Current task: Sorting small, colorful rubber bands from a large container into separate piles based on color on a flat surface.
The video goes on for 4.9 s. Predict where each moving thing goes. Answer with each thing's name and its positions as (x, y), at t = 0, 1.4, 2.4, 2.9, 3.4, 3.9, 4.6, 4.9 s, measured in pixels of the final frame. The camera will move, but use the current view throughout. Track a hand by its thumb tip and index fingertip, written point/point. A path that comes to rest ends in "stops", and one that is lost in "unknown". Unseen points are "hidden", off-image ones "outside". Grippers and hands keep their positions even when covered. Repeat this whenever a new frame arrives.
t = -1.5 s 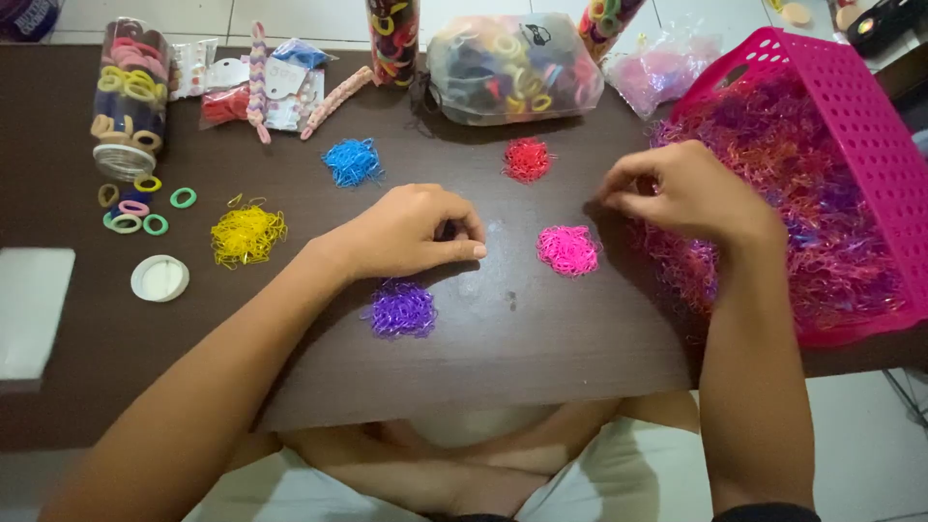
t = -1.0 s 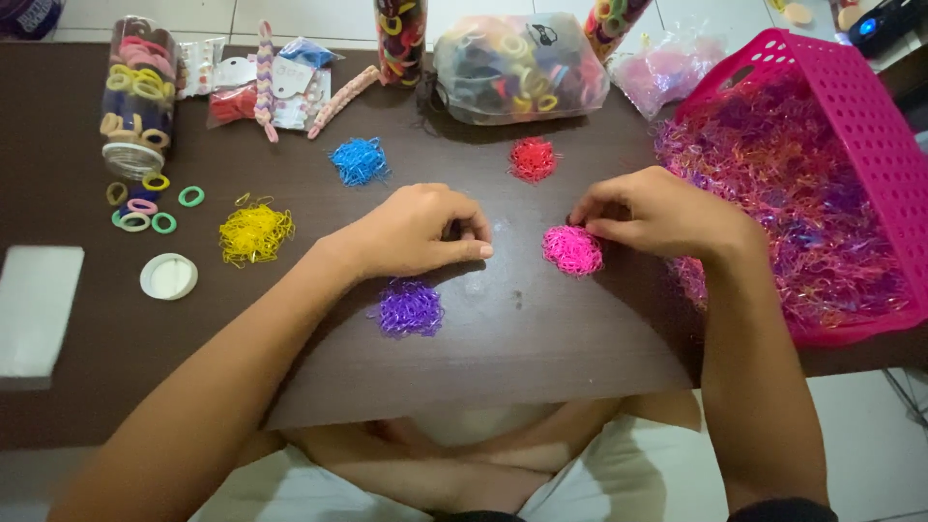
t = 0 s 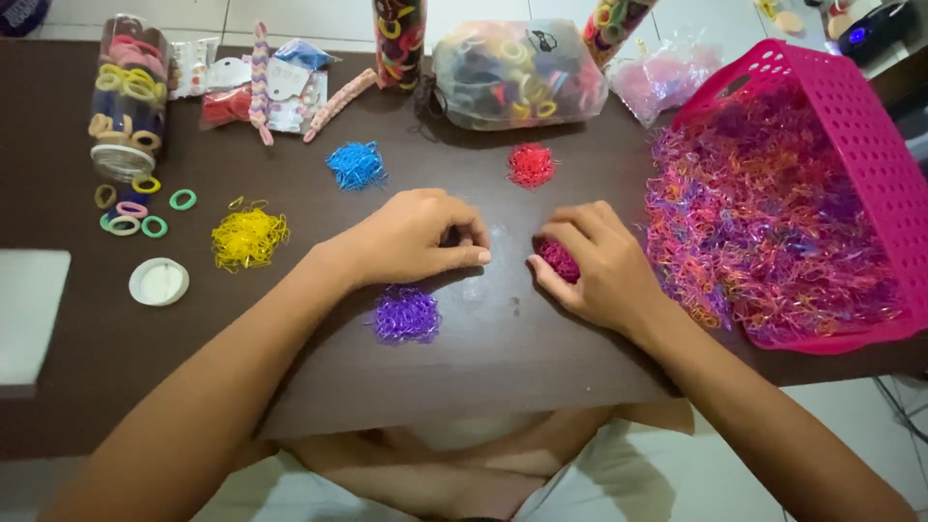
small purple rubber band: hidden hidden hidden hidden hidden (646, 248) (576, 318) (544, 301)
left hand: (489, 258)/(480, 251) (488, 261)/(480, 259) (489, 261)/(487, 253) (490, 256)/(487, 250) (491, 258)/(486, 251) (489, 258)/(486, 251) (572, 332)/(560, 319) (530, 293)/(539, 285)
right hand: (530, 259)/(541, 235) (751, 168)/(731, 157) (665, 242)/(661, 234) (653, 247)/(655, 242) (661, 236)/(666, 236) (657, 245)/(661, 243) (574, 320)/(573, 320) (573, 317)/(573, 315)

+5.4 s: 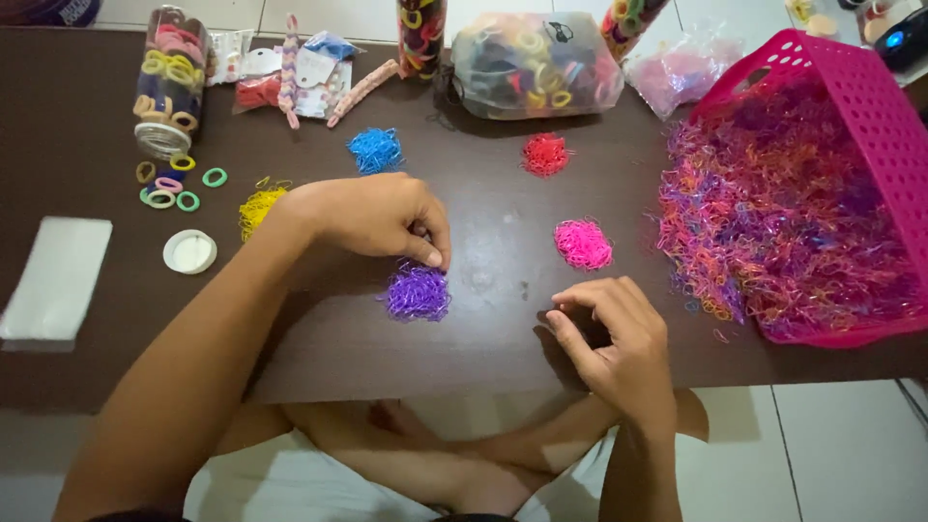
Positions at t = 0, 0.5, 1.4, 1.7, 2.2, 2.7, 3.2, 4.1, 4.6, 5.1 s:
pile of yellow rubber bands: (261, 209) (261, 209) (261, 209) (261, 209) (261, 209) (261, 209) (261, 209) (289, 210) (303, 211) (293, 207)
left hand: (443, 264)/(444, 268) (497, 250)/(492, 248) (501, 256)/(491, 252) (503, 255)/(492, 253) (499, 257)/(486, 256) (551, 291)/(547, 277) (321, 183)/(328, 182) (352, 216)/(333, 174) (321, 201)/(313, 185) (315, 200)/(297, 189)
right hand: (551, 307)/(553, 302) (548, 308)/(551, 316) (701, 300)/(704, 289) (699, 291)/(700, 281) (700, 285)/(702, 285) (561, 282)/(574, 271) (537, 307)/(540, 294) (530, 317)/(529, 304) (525, 327)/(526, 317) (526, 336)/(529, 327)

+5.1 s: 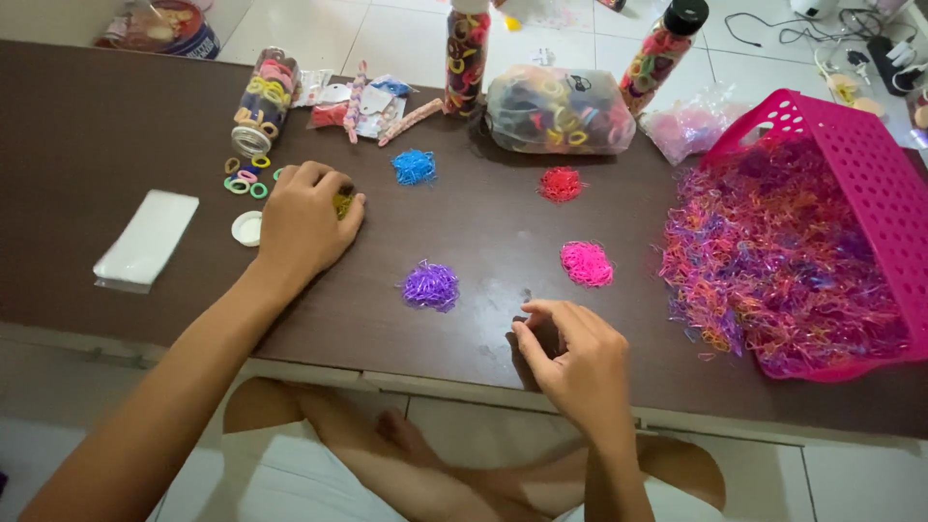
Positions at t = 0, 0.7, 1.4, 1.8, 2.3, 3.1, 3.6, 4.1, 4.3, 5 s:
left hand: (359, 197)/(346, 187) (349, 189)/(340, 182) (359, 201)/(350, 189) (484, 228)/(462, 225) (506, 235)/(489, 238) (502, 237)/(494, 237) (502, 242)/(491, 238) (498, 242)/(486, 237) (497, 247)/(490, 242) (553, 403)/(588, 486)
right hand: (520, 325)/(524, 317) (521, 326)/(523, 321) (519, 326)/(521, 321) (519, 321)/(522, 320) (520, 310)/(525, 310) (636, 322)/(645, 309) (663, 345)/(678, 336) (680, 335)/(684, 337) (682, 336)/(680, 340) (670, 326)/(673, 328)

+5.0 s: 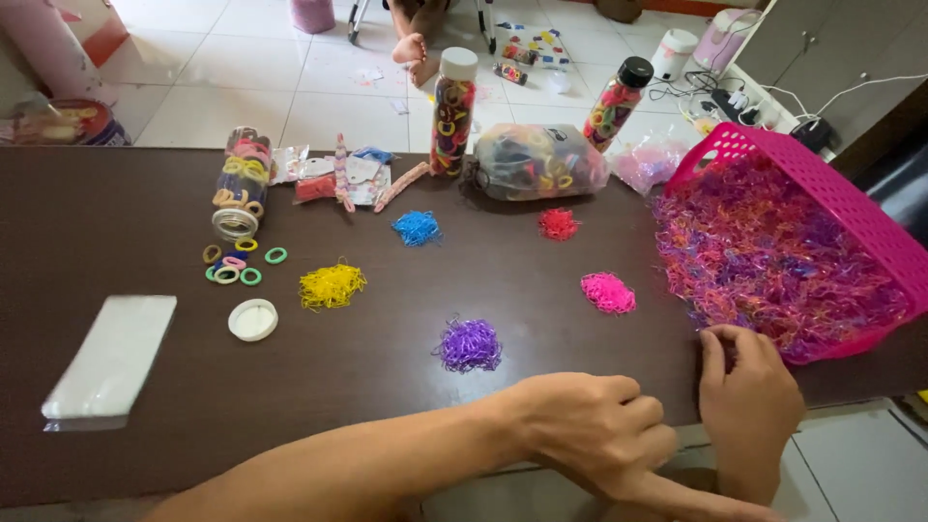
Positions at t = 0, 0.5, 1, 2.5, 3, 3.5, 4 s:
small blue rubber band: (700, 332) (706, 331) (704, 331) (527, 213) (531, 212) hidden hidden
left hand: (655, 438)/(739, 519) (649, 412)/(741, 484) (649, 396)/(739, 450) (532, 224)/(523, 226) (534, 222)/(528, 219) (502, 195)/(500, 195) (409, 212)/(409, 214)
right hand: (711, 335)/(711, 338) (717, 336)/(716, 339) (711, 340)/(713, 338) (532, 213)/(530, 205) (532, 207)/(528, 203) (540, 198)/(538, 191) (666, 196)/(660, 195)

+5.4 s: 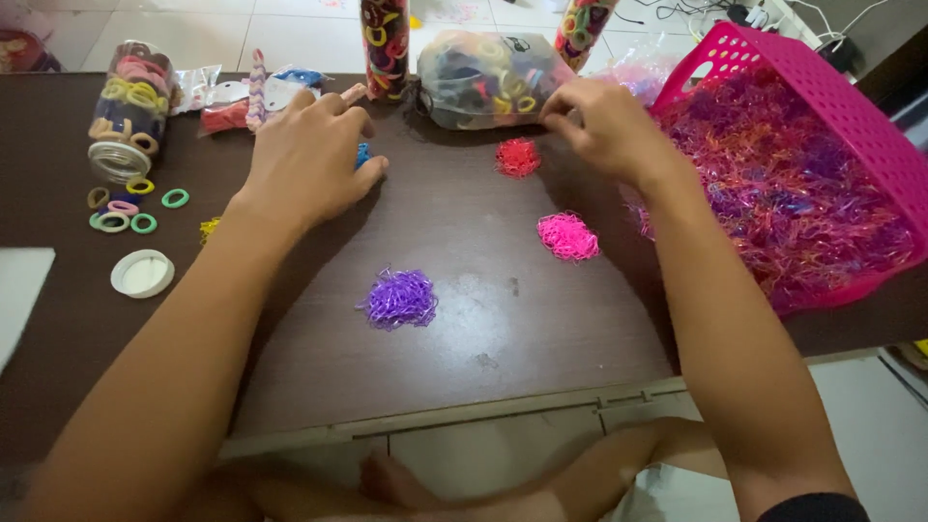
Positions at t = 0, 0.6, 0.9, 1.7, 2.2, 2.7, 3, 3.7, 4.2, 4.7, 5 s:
small pink rubber band: hidden hidden hidden hidden hidden (573, 178) (576, 167) (562, 209) (538, 203) (537, 219) hidden
left hand: (381, 162)/(361, 138) (417, 177)/(413, 170) (425, 207)/(421, 199) (425, 209)/(419, 204) (424, 207)/(419, 205) (426, 209)/(420, 203) (425, 208)/(420, 205) (427, 210)/(421, 203) (419, 209)/(417, 202) stops
right hand: (550, 130)/(546, 125) (646, 139)/(640, 137) (639, 146)/(638, 145) (646, 160)/(636, 155) (625, 139)/(620, 129) (578, 179)/(575, 177) (598, 151)/(585, 159) (565, 204)/(554, 211) (547, 204)/(536, 205) (539, 216)/(534, 224) (603, 255)/(549, 209)

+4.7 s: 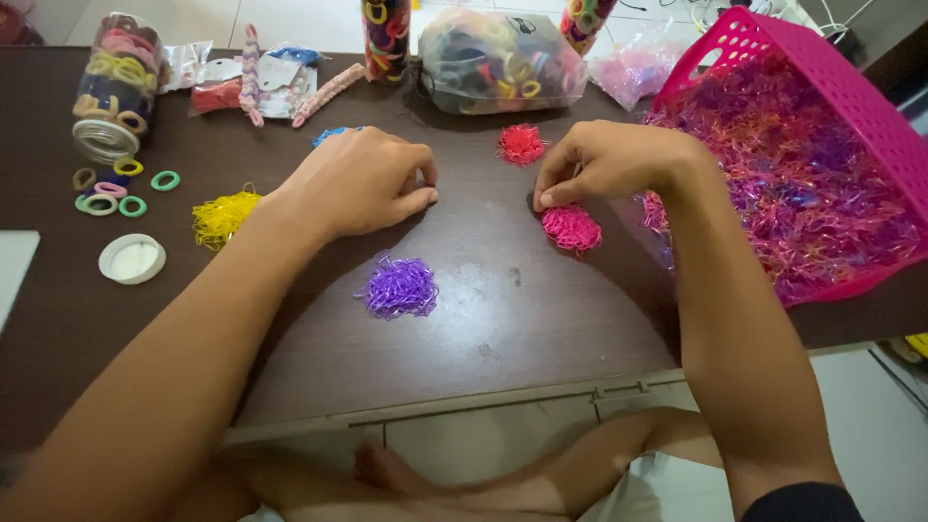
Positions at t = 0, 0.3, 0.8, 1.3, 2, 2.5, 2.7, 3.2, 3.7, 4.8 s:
left hand: (420, 196)/(419, 187) (420, 195)/(419, 187) (421, 196)/(418, 187) (424, 195)/(419, 185) (426, 194)/(421, 187) (426, 195)/(420, 186) (425, 192)/(420, 185) (423, 193)/(419, 185) (425, 194)/(420, 185) (464, 201)/(458, 179)
right hand: (544, 205)/(537, 212) (608, 246)/(553, 198) (598, 239)/(562, 202) (582, 255)/(549, 200) (662, 147)/(660, 144) (663, 141)/(664, 135) (655, 143)/(653, 133) (649, 138)/(658, 136) (631, 140)/(657, 137) (544, 166)/(546, 165)

